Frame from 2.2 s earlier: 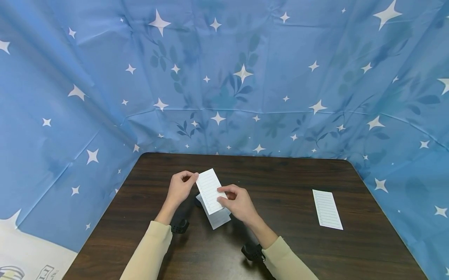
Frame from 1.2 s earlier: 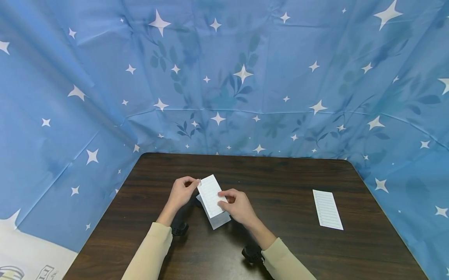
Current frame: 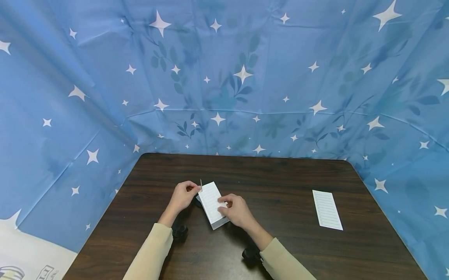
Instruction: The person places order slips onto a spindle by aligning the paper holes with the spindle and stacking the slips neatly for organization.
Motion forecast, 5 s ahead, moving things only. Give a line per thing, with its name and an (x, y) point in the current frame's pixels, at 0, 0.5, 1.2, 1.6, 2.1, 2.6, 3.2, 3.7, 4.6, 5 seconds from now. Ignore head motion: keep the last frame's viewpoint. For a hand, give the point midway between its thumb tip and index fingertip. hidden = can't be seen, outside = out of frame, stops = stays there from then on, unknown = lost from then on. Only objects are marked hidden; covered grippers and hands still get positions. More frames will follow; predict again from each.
left hand: (202, 189) (203, 192) (204, 194) (204, 195) stops
right hand: (221, 206) (221, 209) (222, 212) (224, 214) (225, 215) (227, 215) (232, 215) (240, 214) (253, 210) (262, 206)

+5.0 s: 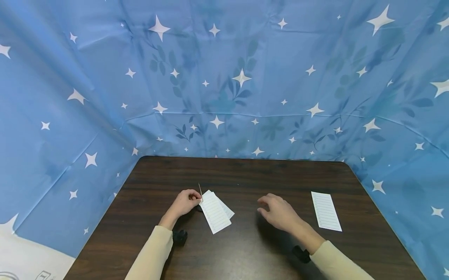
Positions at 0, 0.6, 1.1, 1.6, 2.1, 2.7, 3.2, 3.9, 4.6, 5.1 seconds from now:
white lined order slip: (326, 212) (326, 212) (326, 212) (326, 212) (326, 212) (325, 211) (325, 211) (320, 210) (319, 209) (312, 209)
right hand: (261, 208) (279, 205) (294, 206) (307, 207) (320, 208) (332, 216) (332, 219) (329, 217) (327, 214) (321, 211)

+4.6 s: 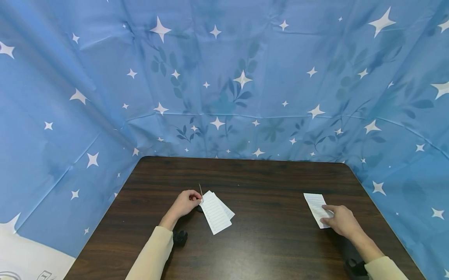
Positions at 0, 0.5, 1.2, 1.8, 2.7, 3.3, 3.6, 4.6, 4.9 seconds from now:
white lined order slip: (319, 211) (313, 211) (305, 209) (297, 208) (287, 204) (281, 202) (278, 202) (269, 199) (266, 198)
right hand: (327, 215) (322, 212) (314, 212) (308, 212) (297, 208) (291, 206) (288, 205) (280, 204) (277, 203)

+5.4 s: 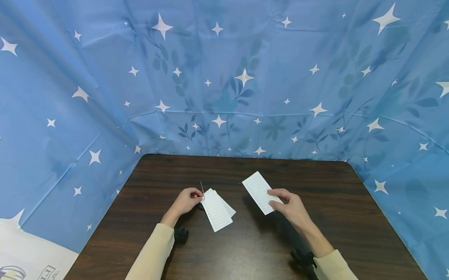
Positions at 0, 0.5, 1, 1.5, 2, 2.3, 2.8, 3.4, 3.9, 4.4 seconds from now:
white lined order slip: (262, 193) (255, 190) (249, 186) (243, 184) (237, 183) (235, 183) (229, 182) (225, 183) (221, 183) (219, 184)
right hand: (272, 198) (265, 195) (259, 192) (253, 190) (247, 188) (245, 188) (239, 187) (235, 188) (232, 188) (229, 189)

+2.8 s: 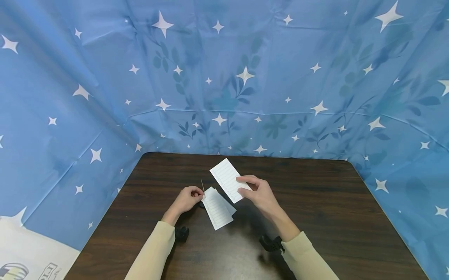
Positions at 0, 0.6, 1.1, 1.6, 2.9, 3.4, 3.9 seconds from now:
white lined order slip: (230, 180) (225, 181) (221, 182) (220, 182) (216, 183) (214, 185) (214, 187)
left hand: (206, 197) (206, 197) (205, 197) (203, 192) (203, 174) stops
right hand: (240, 186) (236, 186) (232, 187) (230, 188) (226, 188) (225, 190) (224, 194)

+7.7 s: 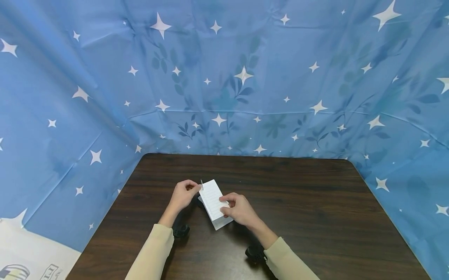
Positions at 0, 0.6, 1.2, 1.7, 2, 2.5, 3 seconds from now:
right hand: (223, 206) (223, 208) (224, 213) (224, 214) stops

